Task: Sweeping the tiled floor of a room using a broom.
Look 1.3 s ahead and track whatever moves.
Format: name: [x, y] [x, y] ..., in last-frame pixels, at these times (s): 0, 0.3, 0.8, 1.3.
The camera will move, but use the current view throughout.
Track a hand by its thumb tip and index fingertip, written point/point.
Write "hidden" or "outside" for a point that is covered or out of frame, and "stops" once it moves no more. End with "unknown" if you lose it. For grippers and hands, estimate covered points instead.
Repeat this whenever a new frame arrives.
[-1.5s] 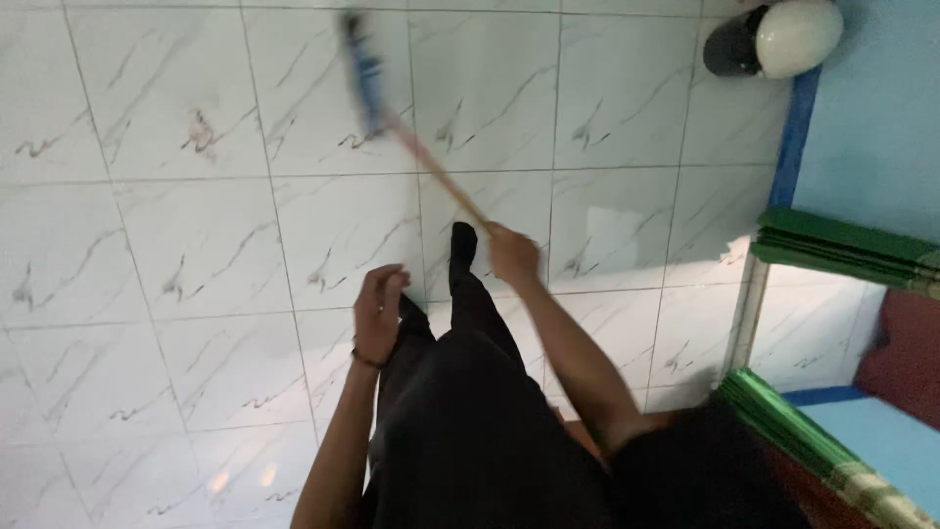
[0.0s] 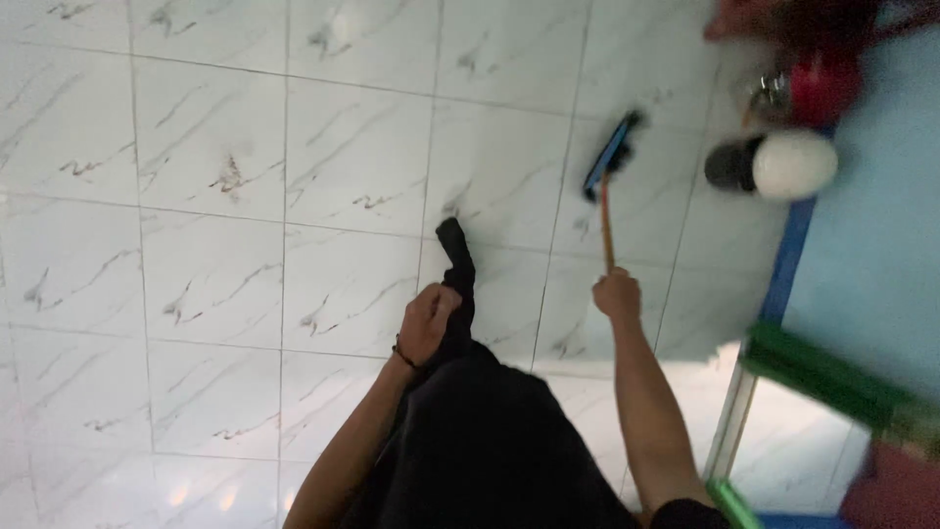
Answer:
broom with blue head and wooden handle: [605, 198] [467, 143] [480, 22] [568, 58]
left hand: [450, 289]/[454, 293] [437, 242]/[437, 258] [460, 123]/[468, 116] [478, 101]/[487, 116]
right hand: [599, 275]/[611, 273] [500, 230]/[502, 216] [564, 148]/[560, 144] [590, 141]/[596, 131]

